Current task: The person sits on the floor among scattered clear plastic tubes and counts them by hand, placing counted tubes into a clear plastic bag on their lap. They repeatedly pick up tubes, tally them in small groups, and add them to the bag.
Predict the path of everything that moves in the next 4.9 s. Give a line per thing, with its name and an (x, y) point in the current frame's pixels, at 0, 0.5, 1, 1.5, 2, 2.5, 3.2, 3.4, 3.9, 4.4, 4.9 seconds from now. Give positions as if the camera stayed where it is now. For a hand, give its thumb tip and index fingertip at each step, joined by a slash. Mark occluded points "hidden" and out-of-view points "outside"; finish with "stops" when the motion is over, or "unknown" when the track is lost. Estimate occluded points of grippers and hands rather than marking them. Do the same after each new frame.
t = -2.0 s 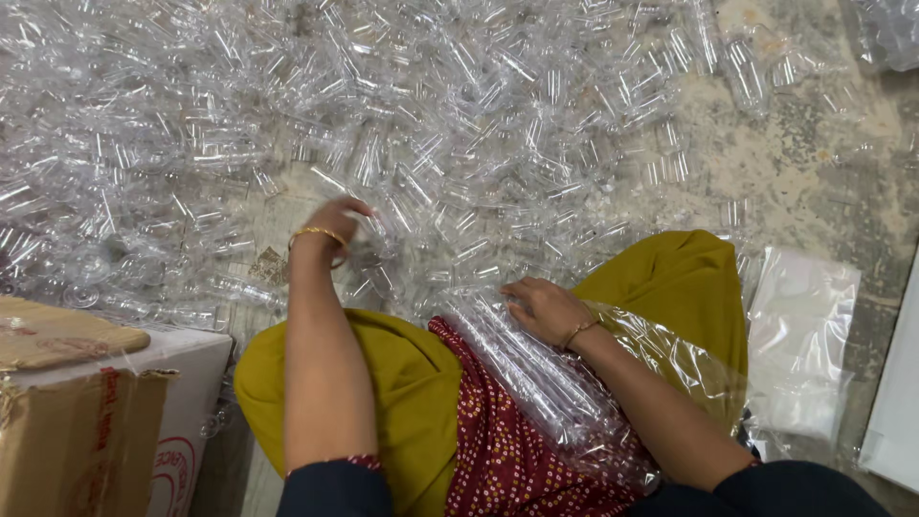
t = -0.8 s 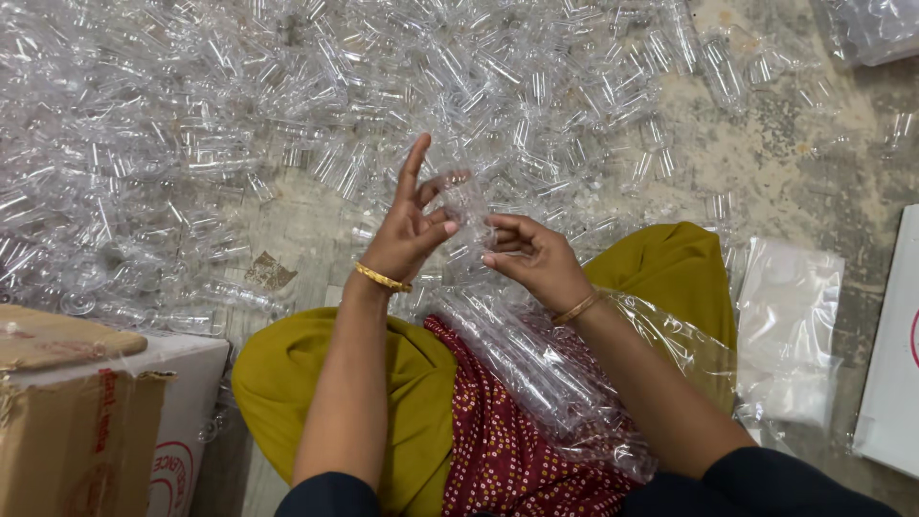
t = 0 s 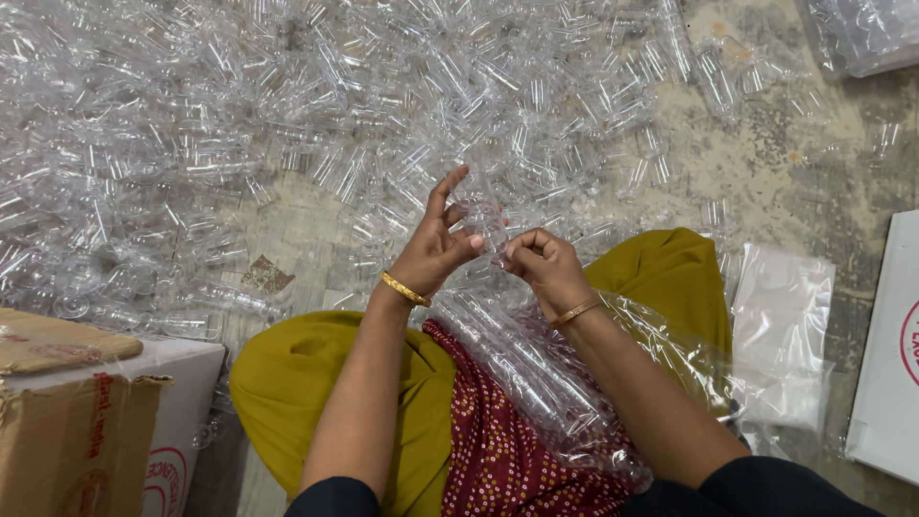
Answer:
stack of clear plastic tubes: (482, 218) (464, 213) (477, 202) (498, 201) (490, 207) (495, 215) (381, 114) (378, 100) (419, 102) (352, 47) (368, 76)
left hand: (483, 239)/(459, 168) (474, 232)/(446, 163) (473, 207)/(476, 158) (500, 217)/(499, 167) (483, 224)/(492, 173) (463, 243)/(479, 198) (366, 151)/(353, 100) (359, 132)/(351, 83) (377, 146)/(386, 99) (375, 111)/(350, 70) (392, 139)/(383, 99)
right hand: (513, 249)/(513, 251) (534, 240)/(542, 219) (536, 188)/(543, 158) (564, 177)/(564, 154) (568, 181)/(564, 160) (555, 196)/(548, 175) (480, 35)/(465, 9) (467, 56)/(453, 7) (457, 83)/(432, 58) (443, 96)/(439, 63) (430, 185)/(427, 164)

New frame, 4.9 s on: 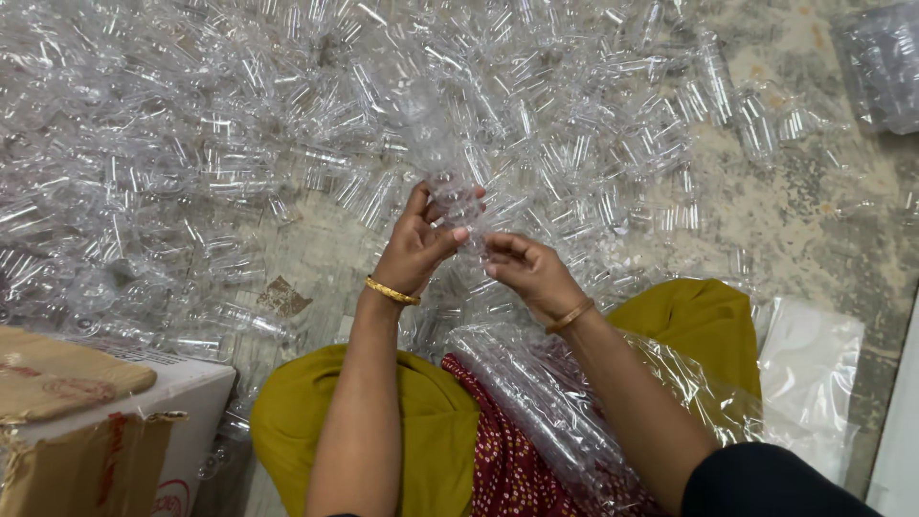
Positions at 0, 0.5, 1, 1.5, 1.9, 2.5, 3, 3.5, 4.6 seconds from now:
stack of clear plastic tubes: (435, 151) (494, 231) (505, 265) (510, 275) (485, 237) (500, 207) (510, 184) (520, 186) (505, 187)
left hand: (464, 233)/(452, 181) (512, 309)/(506, 245) (516, 373)/(535, 293) (516, 391)/(546, 313) (504, 345)/(509, 270) (522, 307)/(493, 243) (531, 292)/(496, 245) (534, 301)/(522, 265) (533, 297)/(511, 242)
right hand: (492, 268)/(488, 239) (520, 342)/(498, 323) (530, 368)/(501, 355) (529, 390)/(505, 369) (522, 322)/(515, 326) (511, 327)/(531, 280) (512, 309)/(535, 261) (519, 309)/(535, 257) (534, 314)/(539, 261)

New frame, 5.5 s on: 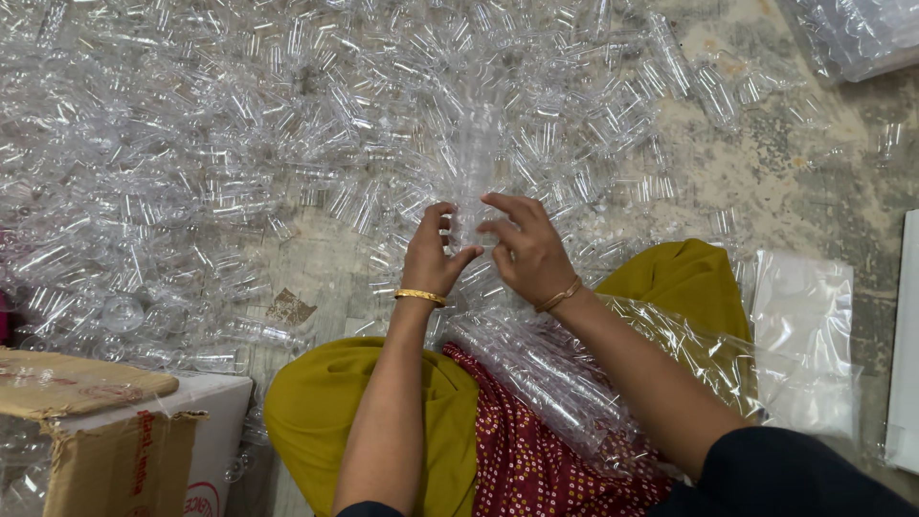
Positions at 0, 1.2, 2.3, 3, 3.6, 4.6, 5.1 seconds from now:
clear plastic bag of tubes: (586, 382) (586, 382) (586, 382) (586, 382) (638, 392) (664, 417) (574, 248)
stack of clear plastic tubes: (471, 169) (501, 181) (604, 255) (887, 410) (712, 431) hidden hidden
left hand: (483, 252)/(450, 207) (480, 256)/(459, 209) (601, 350)/(601, 315) (790, 404)/(782, 390) outside/(913, 484) (563, 327)/(566, 314) (446, 248)/(447, 230)
right hand: (502, 241)/(484, 226) (558, 184)/(586, 129) (634, 352)/(669, 309) outside outside/(824, 485) (801, 492)/(767, 446) (619, 245)/(614, 219)

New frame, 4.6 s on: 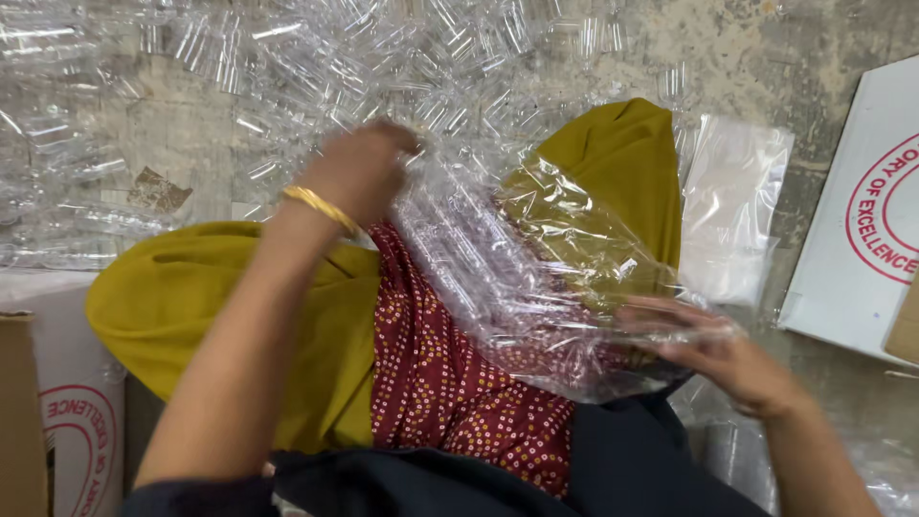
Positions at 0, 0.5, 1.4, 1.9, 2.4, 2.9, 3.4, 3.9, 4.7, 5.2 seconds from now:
clear plastic bag of tubes: (534, 280) (401, 52) stops
stack of clear plastic tubes: hidden hidden (249, 29) (273, 52) outside outside outside outside outside outside
left hand: (407, 172)/(417, 158) (286, 83)/(283, 54) (253, 38)/(248, 35) (272, 70)/(249, 30) outside outside outside outside outside outside
right hand: (660, 347)/(640, 305) (499, 68)/(498, 33) outside (339, 44)/(331, 31) (343, 30)/(346, 26) outside outside outside outside (358, 22)/(357, 29)

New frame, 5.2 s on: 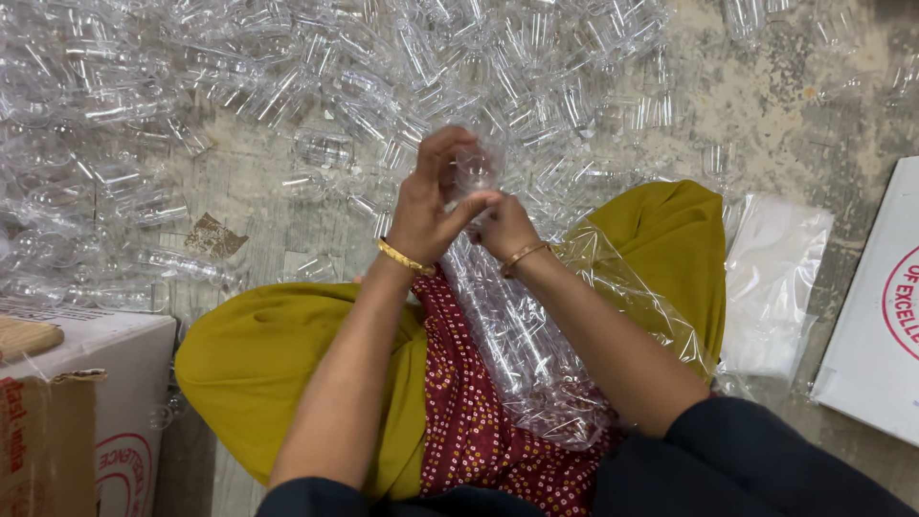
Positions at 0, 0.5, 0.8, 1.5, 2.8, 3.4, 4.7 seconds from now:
stack of clear plastic tubes: (475, 175) (452, 183) (483, 202) (473, 220) (441, 190) (450, 196) (413, 121)
left hand: (494, 198)/(463, 136) (436, 145)/(452, 130) (499, 199)/(486, 146) (470, 172)/(496, 161) (427, 153)/(429, 117) (419, 147)/(450, 124) (425, 180)/(389, 99)
right hand: (463, 208)/(460, 211) (605, 182)/(596, 153) (528, 159)/(523, 166) (578, 152)/(580, 125) (595, 182)/(593, 134) (596, 166)/(612, 129) (556, 205)/(590, 181)

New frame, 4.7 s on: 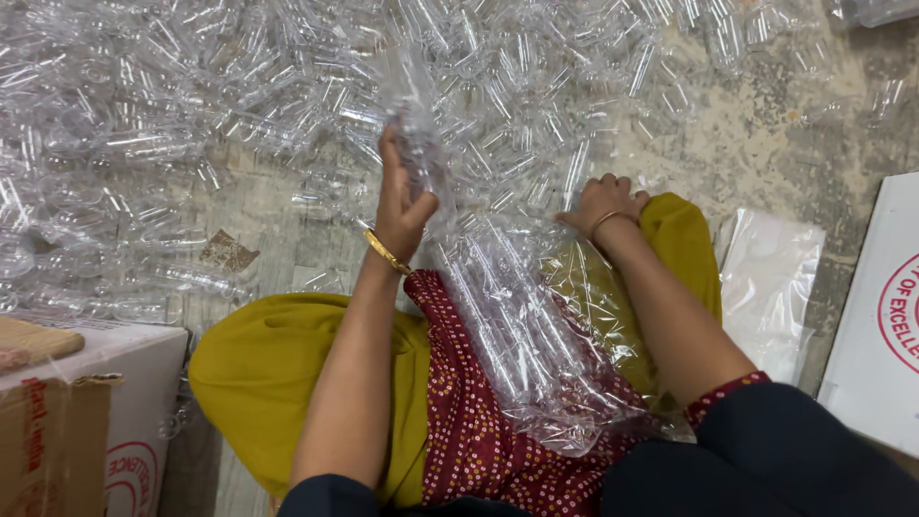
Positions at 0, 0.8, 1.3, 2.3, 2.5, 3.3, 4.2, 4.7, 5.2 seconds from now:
stack of clear plastic tubes: (419, 136) (433, 124) (428, 110) (506, 137) (515, 167) (428, 156) (537, 104) (515, 100) (499, 109)
left hand: (430, 192)/(396, 115) (486, 216)/(427, 122) (465, 214)/(415, 128) (487, 256)/(475, 170) (487, 267)/(488, 182) (444, 199)/(427, 144) (472, 217)/(472, 217) (461, 191)/(457, 169) (496, 225)/(478, 177)
right hand: (557, 220)/(590, 197) (512, 240)/(517, 193) (881, 169)/(907, 149) (533, 186)/(555, 120) (527, 158)/(549, 117) (479, 254)/(485, 207) (496, 204)/(506, 180) (481, 219)/(514, 191) (507, 240)/(509, 205)

